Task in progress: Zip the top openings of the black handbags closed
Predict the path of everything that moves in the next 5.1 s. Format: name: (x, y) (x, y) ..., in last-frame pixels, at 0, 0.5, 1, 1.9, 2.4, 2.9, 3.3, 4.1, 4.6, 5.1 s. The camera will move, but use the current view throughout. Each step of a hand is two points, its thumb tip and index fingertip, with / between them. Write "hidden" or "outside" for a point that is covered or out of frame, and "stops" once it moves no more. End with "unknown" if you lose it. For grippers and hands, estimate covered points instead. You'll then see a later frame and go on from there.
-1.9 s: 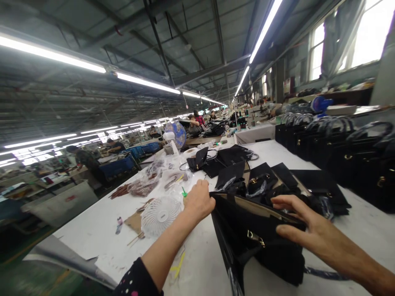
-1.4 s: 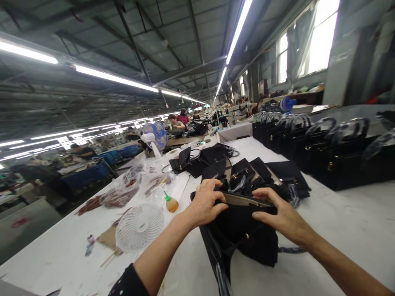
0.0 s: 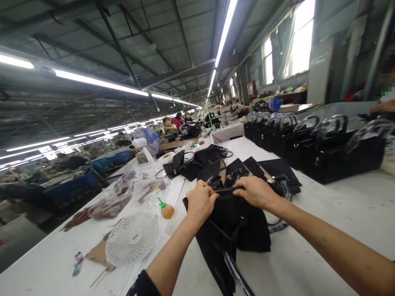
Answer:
left hand: (217, 195)/(214, 198) (218, 192)/(214, 196) (208, 192)/(206, 195) (206, 192)/(204, 195) (204, 193)/(203, 195) (208, 194)/(209, 195) (220, 199)/(213, 194) (216, 194)/(213, 198) (220, 195)/(216, 194) (228, 196)/(226, 197)
right hand: (236, 191)/(237, 192) (227, 191)/(230, 192) (230, 190)/(234, 193) (217, 193)/(221, 196) (230, 181)/(235, 187) (238, 194)/(237, 192) (249, 195)/(246, 194) (247, 192)/(243, 188) stops

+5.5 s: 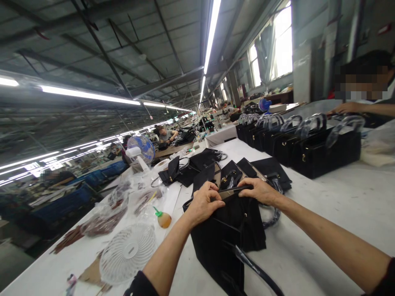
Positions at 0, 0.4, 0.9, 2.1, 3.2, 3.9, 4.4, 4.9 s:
left hand: (223, 203)/(220, 205) (218, 197)/(215, 200) (218, 197)/(215, 200) (214, 196)/(211, 199) (208, 195)/(207, 199) (208, 198)/(205, 200) (203, 196)/(202, 199) (202, 195)/(201, 199)
right hand: (240, 194)/(238, 190) (240, 194)/(240, 191) (240, 192)/(240, 191) (231, 191)/(230, 190) (227, 193)/(230, 195) (217, 195)/(221, 197) (222, 193)/(228, 196) (223, 193)/(229, 197)

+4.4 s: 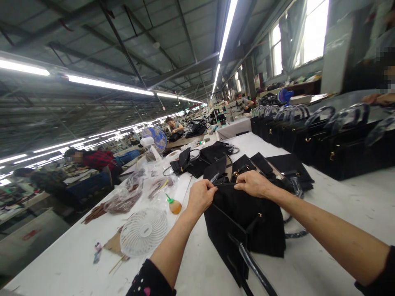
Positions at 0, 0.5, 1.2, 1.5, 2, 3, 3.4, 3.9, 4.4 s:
black handbag: (243, 225) (244, 226) (244, 205) (257, 222) (267, 234) (266, 239) (266, 240) (255, 243) (229, 244)
left hand: (215, 188)/(214, 191) (214, 187)/(213, 191) (215, 188)/(209, 186) (217, 200)/(219, 190) (223, 195)/(224, 188) (224, 190)/(222, 190) (223, 198)/(220, 189) (215, 205)/(218, 198) (213, 197)/(220, 195)
right hand: (235, 186)/(240, 190) (236, 186)/(242, 191) (225, 189)/(229, 190) (242, 188)/(246, 192) (246, 186)/(254, 192) (235, 187)/(239, 189) (222, 189)/(225, 190) stops

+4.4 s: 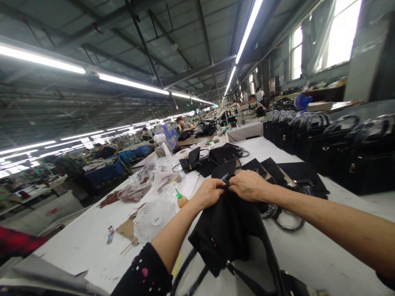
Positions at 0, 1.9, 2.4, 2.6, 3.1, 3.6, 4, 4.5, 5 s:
black handbag: (238, 243) (256, 239) (266, 230) (270, 227) (236, 237) (226, 233) (221, 233) (225, 239) (224, 236)
left hand: (224, 196)/(231, 195) (233, 210)/(234, 202) (214, 237)/(203, 212) (237, 267)/(217, 221) (197, 231)/(203, 224) (198, 218)/(197, 212) (200, 222)/(197, 217) (200, 220)/(197, 214) (193, 223)/(193, 214)
right hand: (232, 191)/(236, 192) (246, 181)/(243, 184) unknown

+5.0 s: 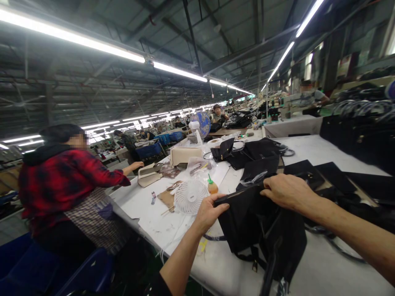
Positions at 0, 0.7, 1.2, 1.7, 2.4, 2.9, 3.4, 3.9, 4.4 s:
left hand: (229, 206)/(229, 198) (228, 201)/(228, 199) (229, 200)/(231, 201) (233, 202)/(233, 204) (237, 202)/(238, 205) (252, 195)/(249, 200) (261, 190)/(260, 195) (262, 190)/(270, 187) (267, 189)/(270, 189)
right hand: (263, 191)/(271, 193) (262, 184)/(269, 189) (263, 184)/(266, 187) (265, 183)/(271, 190) (265, 185)/(270, 189) (266, 185)/(271, 190) (285, 186)/(293, 193) (286, 184)/(292, 188) (286, 182)/(291, 187)

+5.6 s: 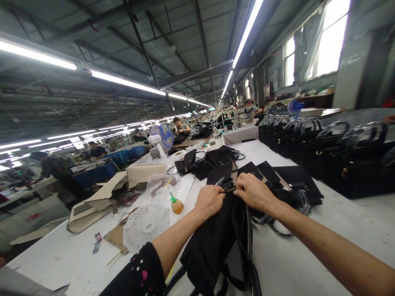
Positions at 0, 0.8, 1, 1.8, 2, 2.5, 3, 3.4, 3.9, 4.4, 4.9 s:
black handbag: (219, 240) (229, 234) (232, 230) (241, 227) (241, 229) (241, 229) (242, 230) (241, 228) (240, 226) (240, 228) (240, 213)
left hand: (224, 196)/(225, 197) (224, 201)/(236, 197) (227, 201)/(230, 199) (230, 189)/(229, 191) (231, 188)/(229, 190) (231, 187)/(228, 190) (232, 187)/(228, 189) (231, 187)/(227, 189) (221, 186)/(220, 189) (221, 185)/(219, 188) (223, 186)/(222, 190)
right hand: (235, 190)/(241, 194) (250, 213)/(249, 205) (256, 210)/(253, 207) (254, 194)/(253, 194) (253, 194)/(253, 195) (253, 194)/(256, 198) (243, 188)/(247, 192) (237, 186)/(241, 189) (238, 186)/(240, 189) (237, 186)/(240, 190) (234, 189)/(238, 193)

